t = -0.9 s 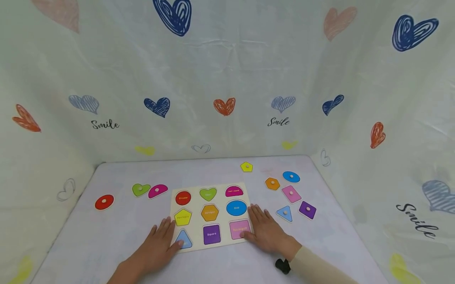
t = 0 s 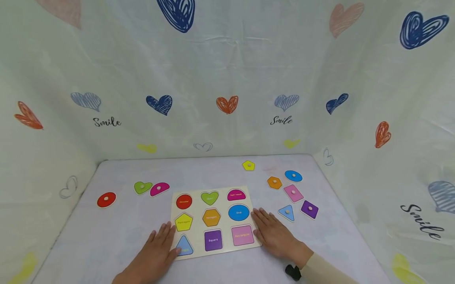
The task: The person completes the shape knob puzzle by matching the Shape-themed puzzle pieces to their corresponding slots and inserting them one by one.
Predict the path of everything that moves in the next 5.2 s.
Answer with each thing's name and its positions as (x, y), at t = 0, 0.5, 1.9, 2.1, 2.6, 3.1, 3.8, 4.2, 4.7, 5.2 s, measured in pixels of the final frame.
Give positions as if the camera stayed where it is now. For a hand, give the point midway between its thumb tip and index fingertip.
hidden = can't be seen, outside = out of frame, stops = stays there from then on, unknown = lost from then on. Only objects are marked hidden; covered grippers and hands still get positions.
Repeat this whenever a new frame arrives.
red circle puzzle piece: (107, 200) (107, 200) (107, 200) (107, 200) (107, 200) (108, 197) (108, 195) (121, 193) (141, 190) (167, 192)
left hand: (174, 243) (170, 242) (153, 231) (126, 212) (95, 199) (96, 203) (95, 203) (110, 198) (133, 194) (159, 194)

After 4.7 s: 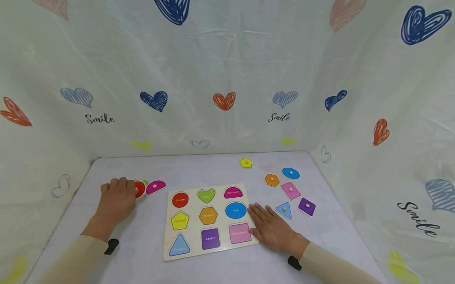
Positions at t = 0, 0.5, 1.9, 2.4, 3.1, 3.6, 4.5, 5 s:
red circle puzzle piece: (136, 189) (163, 190) (181, 199) stops
left hand: (128, 193) (155, 193) (172, 203) (172, 203) (172, 203) (171, 199) (128, 185) (130, 187)

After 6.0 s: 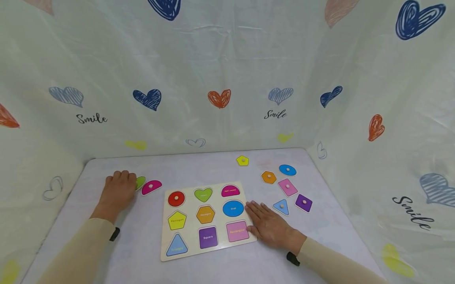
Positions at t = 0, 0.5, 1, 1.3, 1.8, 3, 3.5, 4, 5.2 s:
green heart puzzle piece: (138, 182) (151, 183) (170, 185) (181, 187) (197, 190) (205, 192) stops
left hand: (125, 185) (138, 185) (160, 189) (172, 192) (188, 191) (198, 194) stops

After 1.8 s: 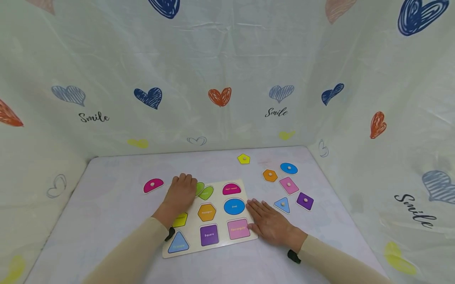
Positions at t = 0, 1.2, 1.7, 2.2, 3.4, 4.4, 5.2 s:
green heart puzzle piece: (198, 189) (206, 190) stops
left hand: (189, 189) (199, 192) stops

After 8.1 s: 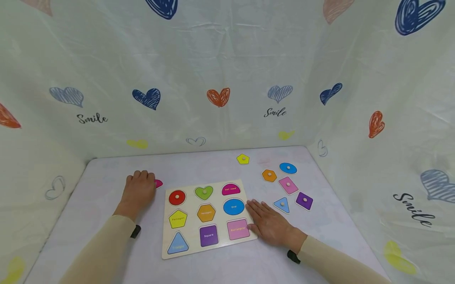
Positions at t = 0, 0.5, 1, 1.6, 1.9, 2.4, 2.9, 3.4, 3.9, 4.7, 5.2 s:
magenta semicircle puzzle piece: (156, 184) (155, 185) (154, 185) (165, 180) (176, 177) (197, 178) (217, 181) (229, 186) (232, 187) stops
left hand: (146, 185) (144, 187) (143, 188) (154, 184) (167, 179) (190, 178) (210, 184) (221, 187) (225, 188) stops

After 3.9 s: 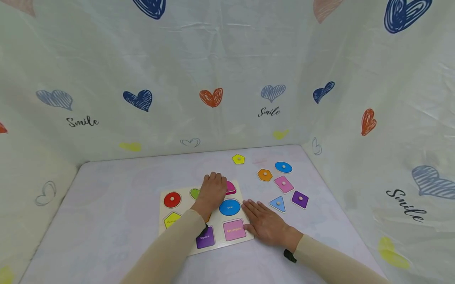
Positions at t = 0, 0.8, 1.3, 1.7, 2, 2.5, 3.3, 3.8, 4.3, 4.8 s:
left hand: (220, 188) (222, 190) (222, 191) (221, 190) (213, 193) (199, 192) (154, 217) (155, 240) (158, 244) (159, 245)

